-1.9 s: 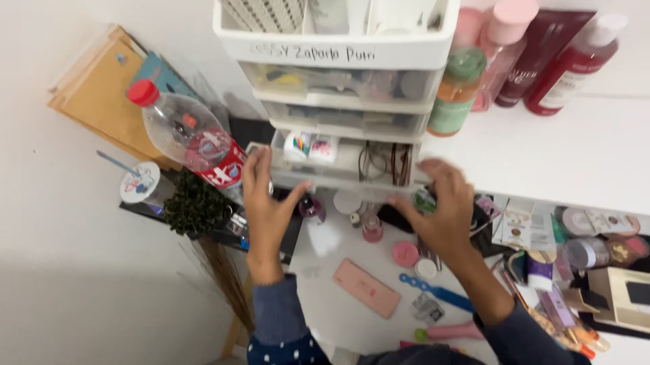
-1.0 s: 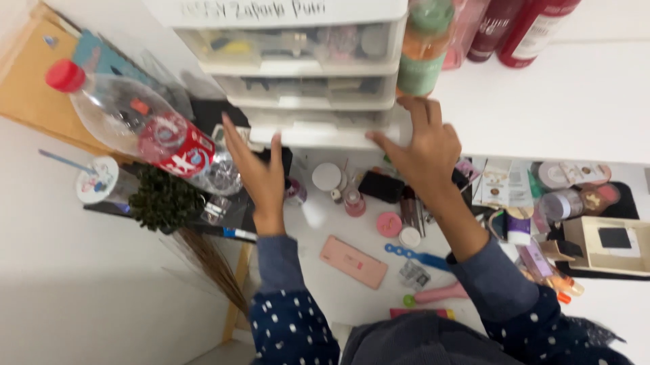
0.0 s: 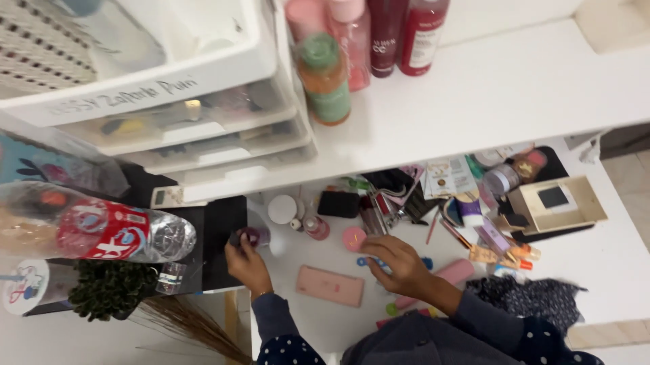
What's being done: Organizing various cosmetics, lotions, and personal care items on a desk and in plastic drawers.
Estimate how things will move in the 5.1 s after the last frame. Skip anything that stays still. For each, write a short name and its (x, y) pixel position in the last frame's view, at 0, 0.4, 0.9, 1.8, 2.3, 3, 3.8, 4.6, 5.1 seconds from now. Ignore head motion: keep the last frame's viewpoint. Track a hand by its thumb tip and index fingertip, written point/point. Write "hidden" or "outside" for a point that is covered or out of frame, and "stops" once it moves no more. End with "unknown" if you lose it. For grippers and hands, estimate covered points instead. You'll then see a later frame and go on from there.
purple pump bottle: (252, 237) (342, 290) (492, 274) (504, 286) (478, 259) (410, 178) (391, 83) (361, 100) (432, 90)
dark floral cloth: (528, 299) (529, 293) (525, 287) (509, 244) (428, 216) (492, 303) (485, 302) stops
left hand: (244, 237)/(238, 235) (339, 297)/(330, 283) (492, 287)/(493, 273) (531, 292)/(521, 278) (546, 298)/(556, 293) (376, 156)/(403, 131) (338, 197)/(339, 152) (357, 162)/(341, 133) (351, 163)/(336, 132)
right hand: (369, 260)/(362, 248) (499, 306)/(547, 280) (535, 311)/(549, 276) (528, 273)/(501, 233) (468, 215)/(465, 220) (481, 268)/(488, 262) (363, 141)/(388, 61) (358, 137)/(367, 83) (421, 124)/(440, 74)

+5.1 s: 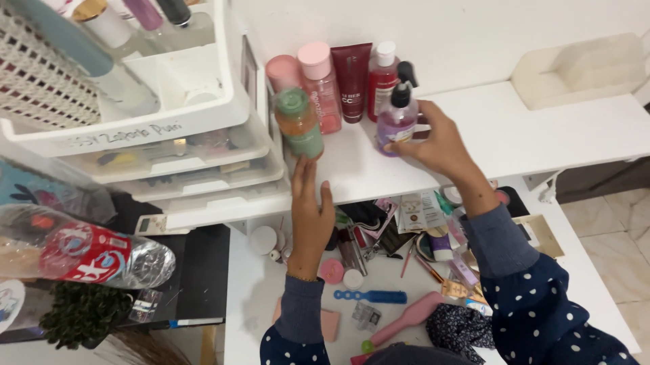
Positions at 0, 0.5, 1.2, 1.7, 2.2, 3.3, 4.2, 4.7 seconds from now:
clear plastic drawer with eyeglasses: (218, 199) (218, 199) (218, 199) (218, 199) (218, 199) (218, 199) (228, 200) (229, 219)
purple pump bottle: (397, 120) (334, 123) (335, 116) stops
black drawstring pouch: (364, 215) (364, 215) (364, 215) (364, 215) hidden (361, 249) (355, 256) (371, 256)
left hand: (326, 183)/(313, 155) (321, 189)/(297, 160) (303, 236)/(302, 217) (371, 247)/(371, 235) (364, 215)/(365, 210) (352, 257)/(364, 252) (229, 207)/(194, 208) (236, 238)/(203, 242)
right hand: (389, 149)/(403, 106) (333, 152)/(344, 107) (359, 162)/(366, 123) (419, 249)/(410, 240) (397, 245)/(395, 235) (380, 246)/(367, 244) (363, 253)/(363, 248) (380, 243)/(382, 242)

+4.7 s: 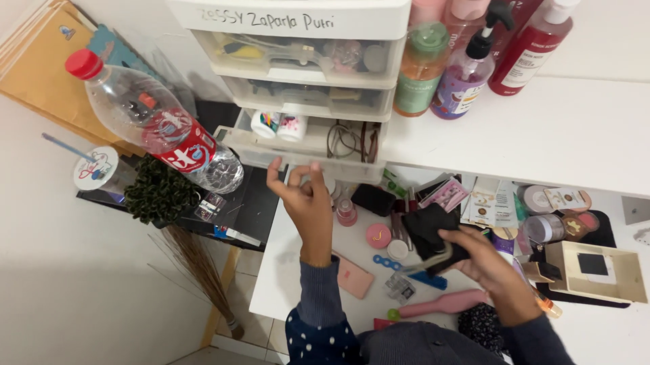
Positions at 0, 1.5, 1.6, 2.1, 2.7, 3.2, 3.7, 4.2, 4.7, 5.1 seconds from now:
clear plastic drawer with eyeglasses: (308, 147) (297, 154) (295, 157) (295, 160) (301, 162) (285, 172) stops
black drawstring pouch: (434, 235) (257, 156) (254, 157) (254, 156) (253, 156) (298, 119) (321, 115) (309, 139) (289, 132) (290, 133)
white deodorant with pink cap: (292, 126) (292, 126) (292, 126) (292, 126) (292, 126) (292, 126) (256, 136) (219, 146) (174, 164) (220, 152)
left hand: (312, 167)/(278, 159) (307, 191)/(242, 177) (307, 191)/(242, 177) (309, 190)/(241, 177) (308, 192)/(250, 176) (269, 166)/(257, 158) (306, 151)/(282, 136) (240, 158)/(210, 144) (203, 175)/(167, 156) (239, 161)/(205, 145)
right hand: (439, 229)/(437, 230) (264, 158)/(265, 136) (262, 155)/(268, 140) (266, 166)/(281, 137) (265, 169)/(270, 149) (301, 128)/(309, 103) (320, 125)/(334, 93) (323, 126)/(302, 98) (296, 150)/(292, 113) (300, 133)/(296, 110)

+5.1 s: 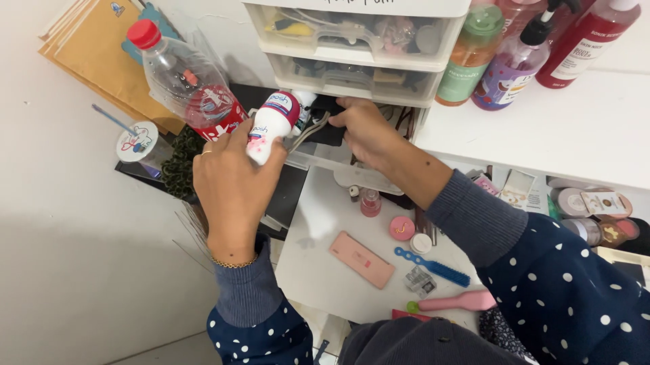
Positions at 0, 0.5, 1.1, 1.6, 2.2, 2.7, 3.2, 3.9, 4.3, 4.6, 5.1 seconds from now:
clear plastic drawer with eyeglasses: (335, 147) (335, 147) (335, 147) (334, 151) (338, 133) (341, 129) (342, 135) (340, 141) (346, 147) stops
black drawstring pouch: (325, 122) (323, 126) (330, 108) (330, 108) (330, 108) (330, 108) (330, 108) (330, 108) (330, 108) (333, 119) (342, 116)
white deodorant with pink cap: (271, 126) (261, 115) (310, 128) (318, 144) (332, 126) (334, 111) (329, 127) (308, 118) (360, 108) (400, 127) (388, 137)
left hand: (278, 143)/(246, 124) (265, 143)/(231, 103) (306, 151)/(295, 114) (374, 186)/(292, 154) (391, 161)/(307, 140) (360, 143)/(302, 121) (325, 146)/(313, 139) (323, 170)/(308, 163) (310, 164)/(303, 156) (350, 149)/(352, 147) (348, 149)/(354, 145)
right hand: (334, 122)/(331, 101) (342, 146)/(325, 133) (323, 133)/(323, 102) (321, 153)/(336, 139) (358, 110)/(347, 105) (351, 126)/(366, 107) (341, 138)/(354, 114) (313, 137)/(302, 127) (369, 132)/(348, 95) (412, 154)/(389, 114) (384, 167)/(375, 139)

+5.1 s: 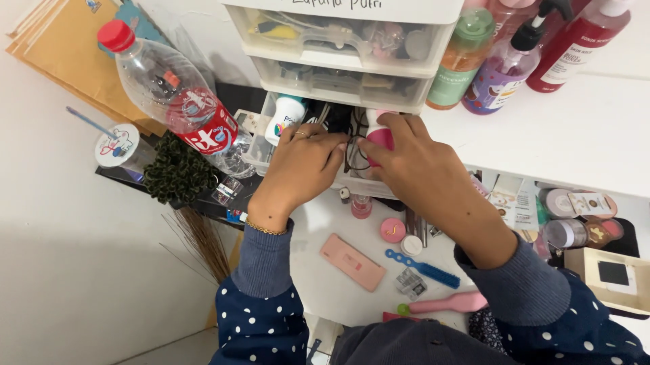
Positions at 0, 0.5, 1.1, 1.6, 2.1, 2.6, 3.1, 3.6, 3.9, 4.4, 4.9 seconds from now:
clear plastic drawer with eyeglasses: (338, 147) (339, 154) (338, 133) (333, 136) (330, 144) stops
black drawstring pouch: (330, 118) (319, 115) (319, 115) (319, 115) (319, 115) (319, 115) (319, 115) (319, 115) (319, 115) (319, 115) (323, 130)
white deodorant with pink cap: (380, 137) (384, 141) (383, 132) (374, 148) (382, 143) (410, 116) (424, 109) (335, 141) (319, 145) (318, 144) (452, 116)
white deodorant with teal cap: (285, 118) (285, 118) (285, 118) (285, 118) (285, 118) (283, 98) (292, 99) (292, 102) (290, 104) (282, 106) (282, 106)
left hand: (338, 149)/(344, 144) (360, 187)/(301, 117) (351, 161)/(323, 148) (347, 173)/(320, 164) (309, 152)/(302, 140) (299, 151)/(302, 115) (281, 114)/(279, 101) (277, 124)/(272, 102) (279, 124)/(270, 98) (279, 142)/(278, 134) (309, 158)/(308, 125)
right hand: (375, 169)/(366, 139) (400, 198)/(413, 124) (408, 135)/(382, 122) (403, 151)/(374, 145) (410, 169)/(381, 133) (431, 148)/(434, 87) (437, 137)/(460, 84) (349, 165)/(350, 119) (327, 167)/(334, 129) (331, 162)/(334, 123) (466, 135)/(494, 94)

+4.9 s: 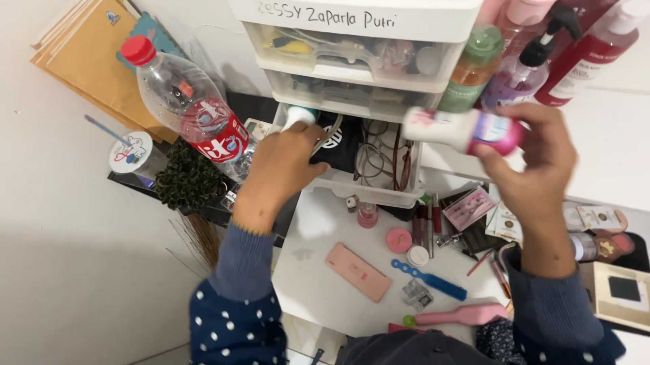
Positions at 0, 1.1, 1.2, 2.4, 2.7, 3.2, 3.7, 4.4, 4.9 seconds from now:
black drawstring pouch: (338, 142) (345, 130) (351, 127) (462, 207) (502, 207) (488, 200) (509, 181) outside (326, 82)
white deodorant with pink cap: (462, 131) (494, 132) (482, 125) (469, 127) stops
clear plastic drawer with gadgets: (350, 54) (350, 54) (350, 54) (350, 54) (350, 54) (338, 59) (334, 70) (306, 93) (301, 96)
left hand: (320, 168)/(320, 136) (351, 156)/(337, 127) (345, 150)/(333, 129) (420, 217)/(405, 178) (342, 90)/(316, 69) (354, 70)/(295, 76) (361, 89)/(284, 100) (331, 154)/(247, 156) (332, 159)/(244, 154)
right hand: (476, 149)/(504, 111) (491, 149)/(519, 103) (479, 141)/(505, 91) (455, 243)/(471, 205) (528, 192)/(501, 202) (507, 213)/(474, 195) (523, 205)/(498, 177) (464, 50)/outside (389, 68)/(355, 61)

